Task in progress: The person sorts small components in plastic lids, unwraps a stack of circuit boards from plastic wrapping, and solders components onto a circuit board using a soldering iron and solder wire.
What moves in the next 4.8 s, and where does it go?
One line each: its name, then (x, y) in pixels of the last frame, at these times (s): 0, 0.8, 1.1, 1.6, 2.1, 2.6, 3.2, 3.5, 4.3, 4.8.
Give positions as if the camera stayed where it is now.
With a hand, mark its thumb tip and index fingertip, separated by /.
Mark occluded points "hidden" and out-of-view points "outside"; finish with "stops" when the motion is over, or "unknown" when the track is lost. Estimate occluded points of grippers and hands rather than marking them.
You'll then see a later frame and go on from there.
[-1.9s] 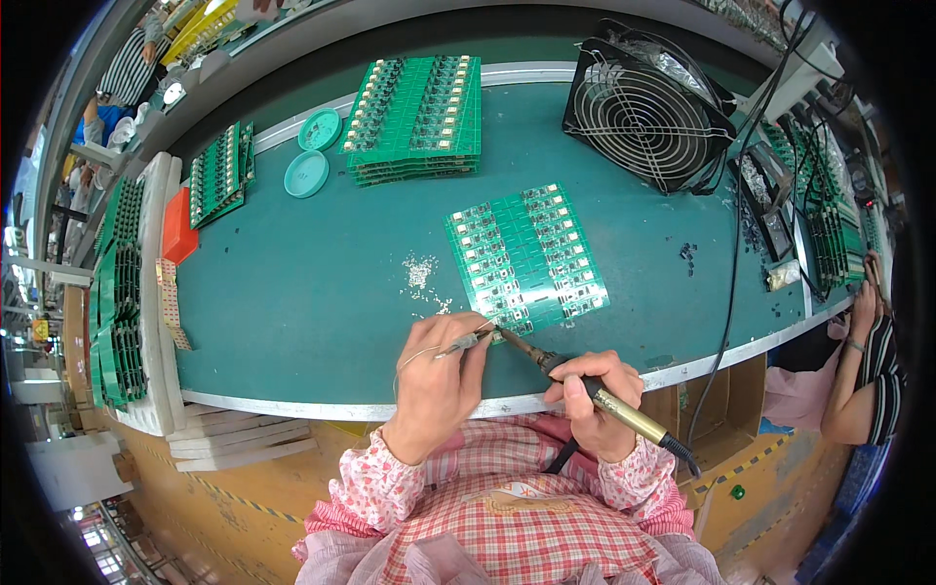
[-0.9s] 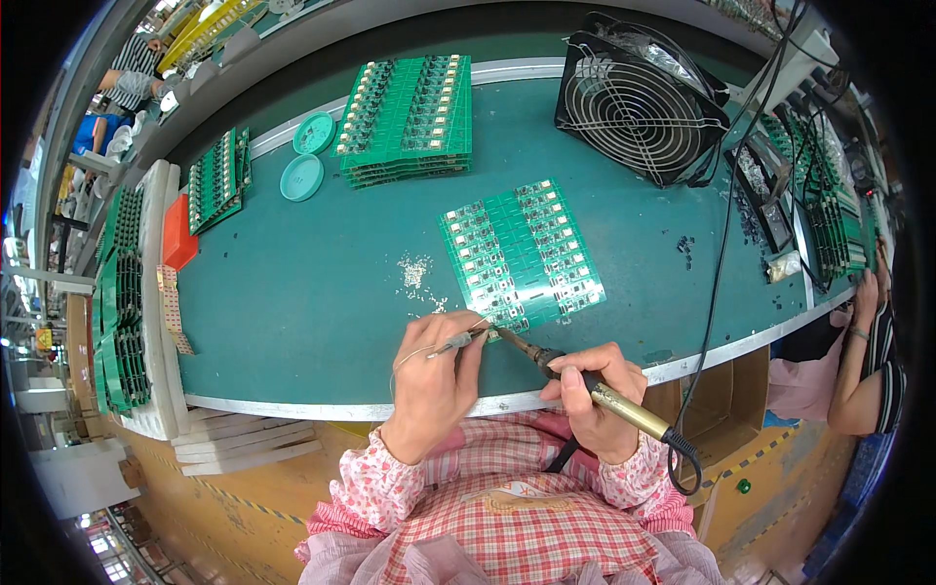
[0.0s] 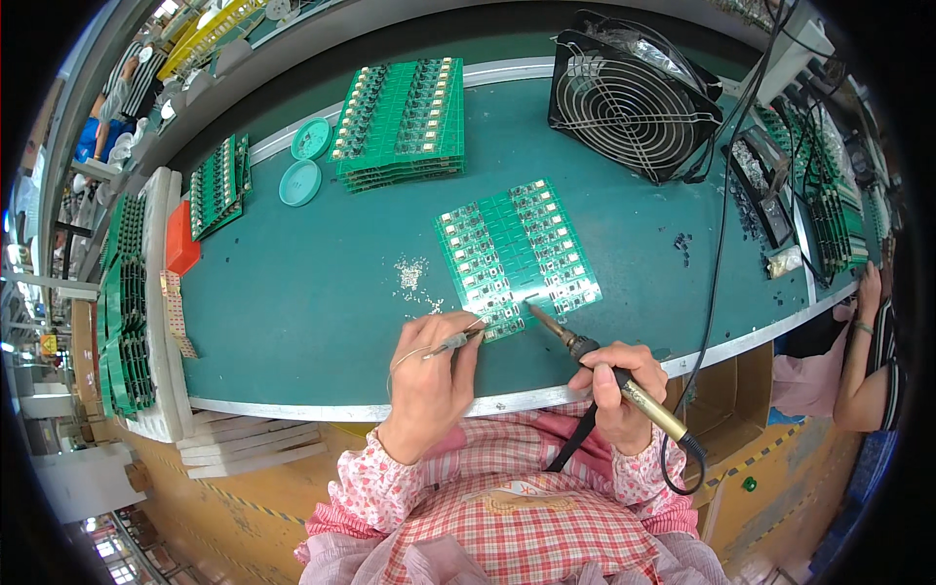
soldering iron: (611, 371) (559, 334) (604, 323) (611, 304) (609, 306) (609, 307) (609, 308) (607, 307) (612, 320) (613, 398)
metal tweezers: (453, 342) (490, 385) (420, 336) (377, 335) (377, 335) (378, 335) (434, 348) (440, 355) (451, 357) (453, 357)
solder wire: (415, 350) (430, 379) (389, 345) (361, 340) (362, 341) (361, 342) (405, 356) (412, 360) (417, 363) (418, 363)
left hand: (469, 339)/(476, 325) (479, 387)/(487, 365) (434, 340)/(432, 330) (401, 332)/(403, 323) (401, 333)/(403, 321) (401, 332)/(403, 322) (459, 346)/(462, 336) (465, 350)/(469, 338) stops
right hand: (585, 367)/(586, 359) (545, 362)/(550, 357) (580, 321)/(586, 287) (576, 323)/(588, 283) (576, 323)/(587, 287) (578, 324)/(588, 288) (577, 323)/(587, 291) (575, 324)/(585, 292) (580, 331)/(592, 306) (600, 411)/(601, 388)

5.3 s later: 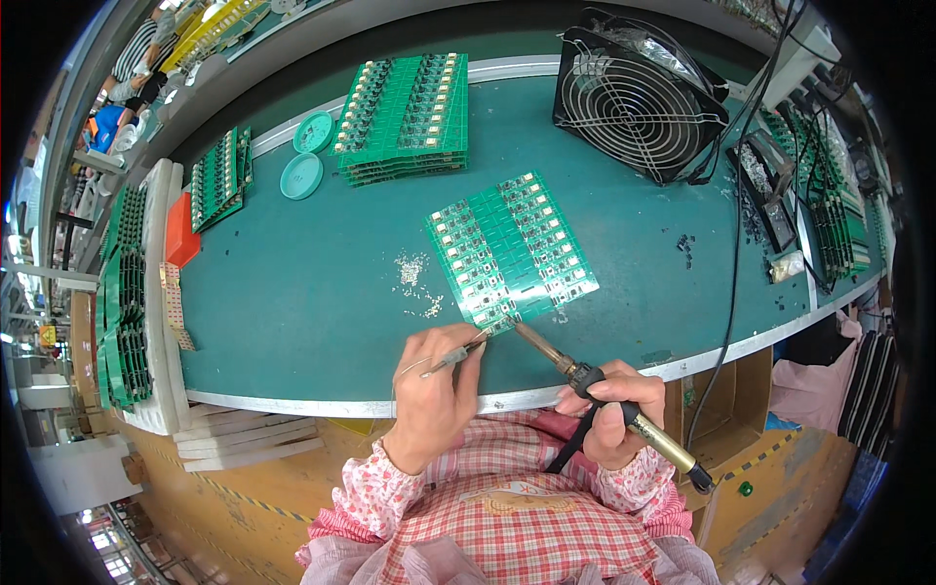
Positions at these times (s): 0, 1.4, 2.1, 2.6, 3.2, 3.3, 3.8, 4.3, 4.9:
soldering iron: (608, 396) (561, 413) (613, 302) (642, 316) (617, 234) (555, 250) (592, 329) (601, 338) (606, 331)
metal tweezers: hidden (460, 355) (442, 355) (443, 365) (370, 339) (370, 332) (377, 327) (377, 333) (445, 291)
solder wire: hidden (423, 362) (414, 361) (414, 372) (358, 343) (358, 338) (358, 335) (356, 340) (413, 302)
green circuit board panel: (512, 250) (512, 250) (508, 254) (523, 259) (570, 362) (562, 338) (551, 327) (555, 328) (546, 316)
right hand: (591, 408)/(594, 387) (539, 411)/(541, 400) (583, 330)/(602, 281) (608, 313)/(640, 291) (597, 270)/(592, 239) (547, 276)/(527, 254) (563, 356)/(567, 333) (571, 362)/(577, 337) (581, 347)/(580, 322)

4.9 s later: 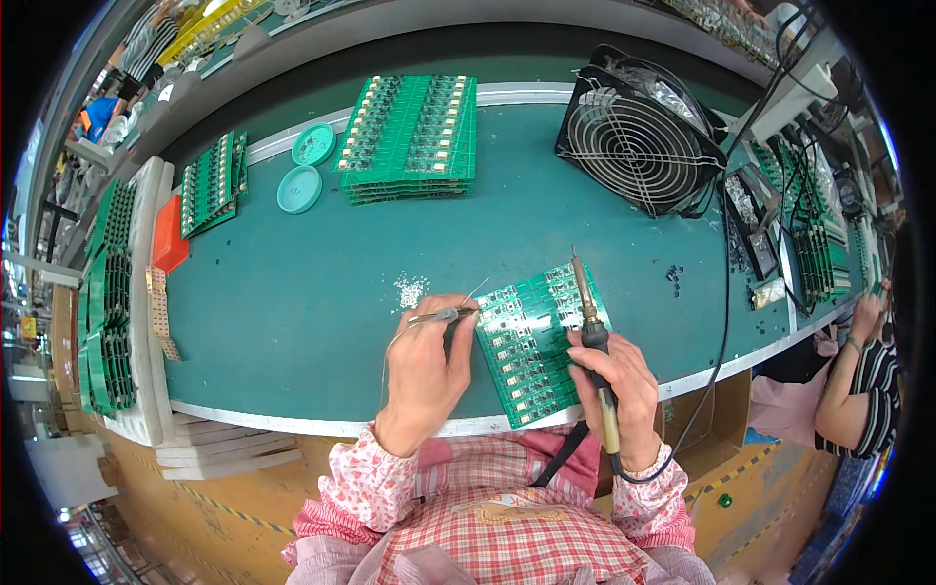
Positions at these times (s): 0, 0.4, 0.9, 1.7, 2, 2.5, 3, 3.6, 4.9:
soldering iron: (598, 357) (592, 363) (599, 361) (591, 353) (593, 356) (587, 355) (572, 357) (586, 356) (618, 351)
metal tweezers: (445, 314) (446, 317) (446, 319) (450, 319) (452, 318) (455, 318) (457, 319) (457, 316) (372, 336)
solder wire: (412, 325) (414, 327) (414, 330) (416, 329) (418, 328) (418, 328) (419, 329) (419, 327) (355, 345)
left hand: (466, 321)/(466, 315) (464, 319)/(462, 314) (464, 321)/(462, 317) (465, 322)/(467, 313) (467, 322)/(469, 311) (468, 323)/(470, 312) (471, 321)/(473, 310) (471, 320)/(473, 308) (398, 337)/(400, 325)
right hand: (574, 370)/(575, 348) (578, 374)/(573, 350) (567, 367)/(585, 345) (569, 352)/(590, 337) (570, 362)/(593, 343) (570, 352)/(584, 339) (548, 351)/(562, 341) (566, 355)/(575, 343) (592, 355)/(595, 345)

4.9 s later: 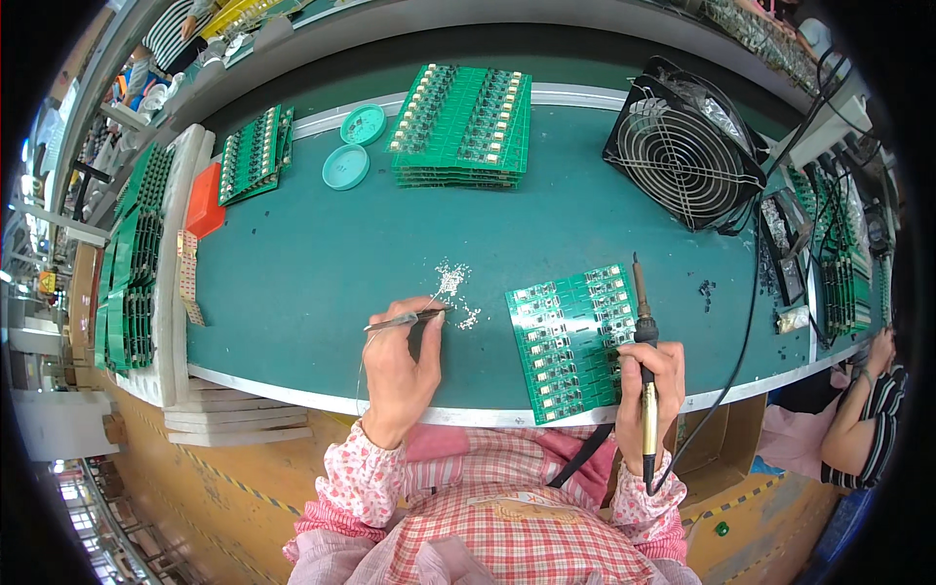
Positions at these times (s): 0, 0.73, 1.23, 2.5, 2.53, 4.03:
soldering iron: (646, 358) (649, 360) (649, 359) (641, 367) (641, 367) (625, 374)
metal tweezers: (405, 319) (409, 319) (410, 316) (478, 322) (478, 321) (488, 325)
solder wire: (388, 326) (390, 326) (391, 323) (451, 326) stops
left hand: (432, 322)/(435, 310) (437, 323)/(439, 308) (437, 321)/(439, 308) (499, 325)/(505, 314) stops
right hand: (621, 360)/(625, 349) (626, 362)/(628, 350) (626, 364)/(628, 351) (615, 361)/(624, 349) (615, 362)/(623, 349) (606, 371)/(616, 359)

